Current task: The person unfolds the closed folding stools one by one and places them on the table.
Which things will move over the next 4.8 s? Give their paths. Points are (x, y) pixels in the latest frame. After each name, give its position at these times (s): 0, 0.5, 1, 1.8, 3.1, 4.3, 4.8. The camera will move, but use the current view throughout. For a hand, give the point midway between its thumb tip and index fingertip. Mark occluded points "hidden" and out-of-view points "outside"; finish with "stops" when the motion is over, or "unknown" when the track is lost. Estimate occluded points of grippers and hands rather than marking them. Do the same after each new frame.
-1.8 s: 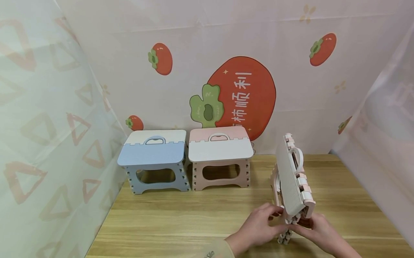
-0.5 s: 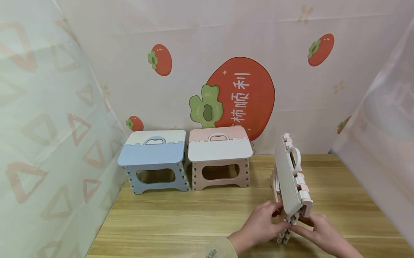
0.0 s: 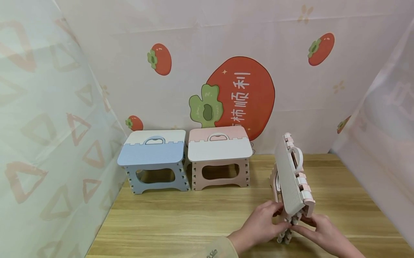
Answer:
right hand: (289, 220) (294, 222) (296, 222) (300, 222) (304, 223) (309, 223) (311, 223)

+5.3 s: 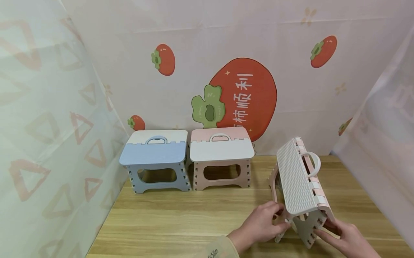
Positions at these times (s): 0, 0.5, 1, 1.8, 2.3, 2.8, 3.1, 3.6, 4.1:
right hand: (315, 225) (316, 224) (319, 225) (323, 227) (324, 228) (326, 227) (327, 227) (330, 228) (331, 229)

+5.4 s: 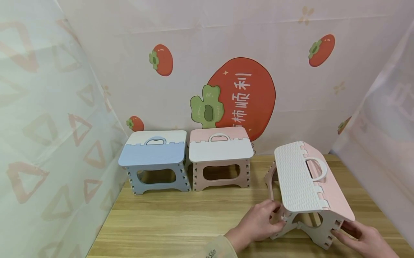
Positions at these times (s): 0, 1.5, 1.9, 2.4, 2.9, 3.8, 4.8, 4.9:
left hand: (281, 216) (281, 216) (280, 216) (270, 195) (282, 185) (301, 192) stops
right hand: (335, 228) (333, 226) (337, 224) (350, 208) (346, 193) (327, 187) (326, 190) (326, 191)

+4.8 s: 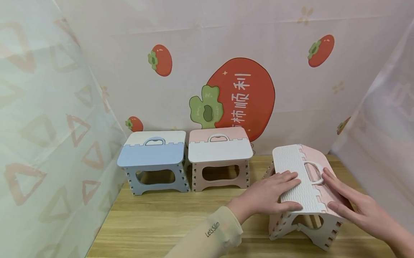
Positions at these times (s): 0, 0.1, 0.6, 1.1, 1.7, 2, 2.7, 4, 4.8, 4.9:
right hand: (325, 191) (325, 191) (324, 192) (324, 193) (323, 194) (323, 194) (322, 194) (306, 204) (309, 210) (311, 210)

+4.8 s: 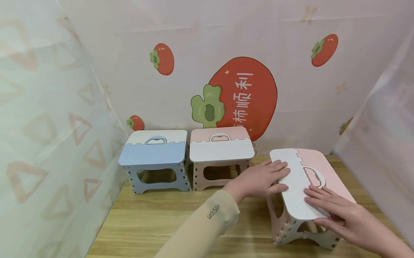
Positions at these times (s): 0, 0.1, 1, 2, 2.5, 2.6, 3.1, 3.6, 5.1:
pink and white folding stool: (309, 193) (310, 194) (312, 195) (311, 194) (311, 188) (311, 187) (309, 182) (307, 177) (295, 161)
left hand: (287, 180) (286, 181) (290, 189) (285, 185) (286, 183) (286, 183) (287, 185) (289, 185) (288, 180)
right hand: (311, 211) (313, 211) (319, 213) (314, 213) (319, 204) (320, 204) (322, 195) (323, 186) (316, 163)

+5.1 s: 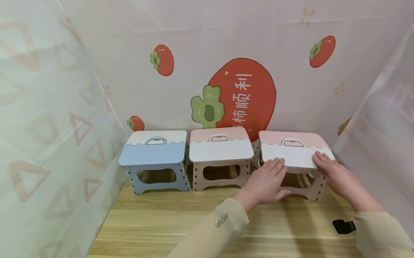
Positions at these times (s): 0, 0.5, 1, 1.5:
pink and white folding stool: (294, 161) (290, 158) (287, 156) (286, 155)
right hand: (314, 163) (311, 159) (307, 155) (306, 154)

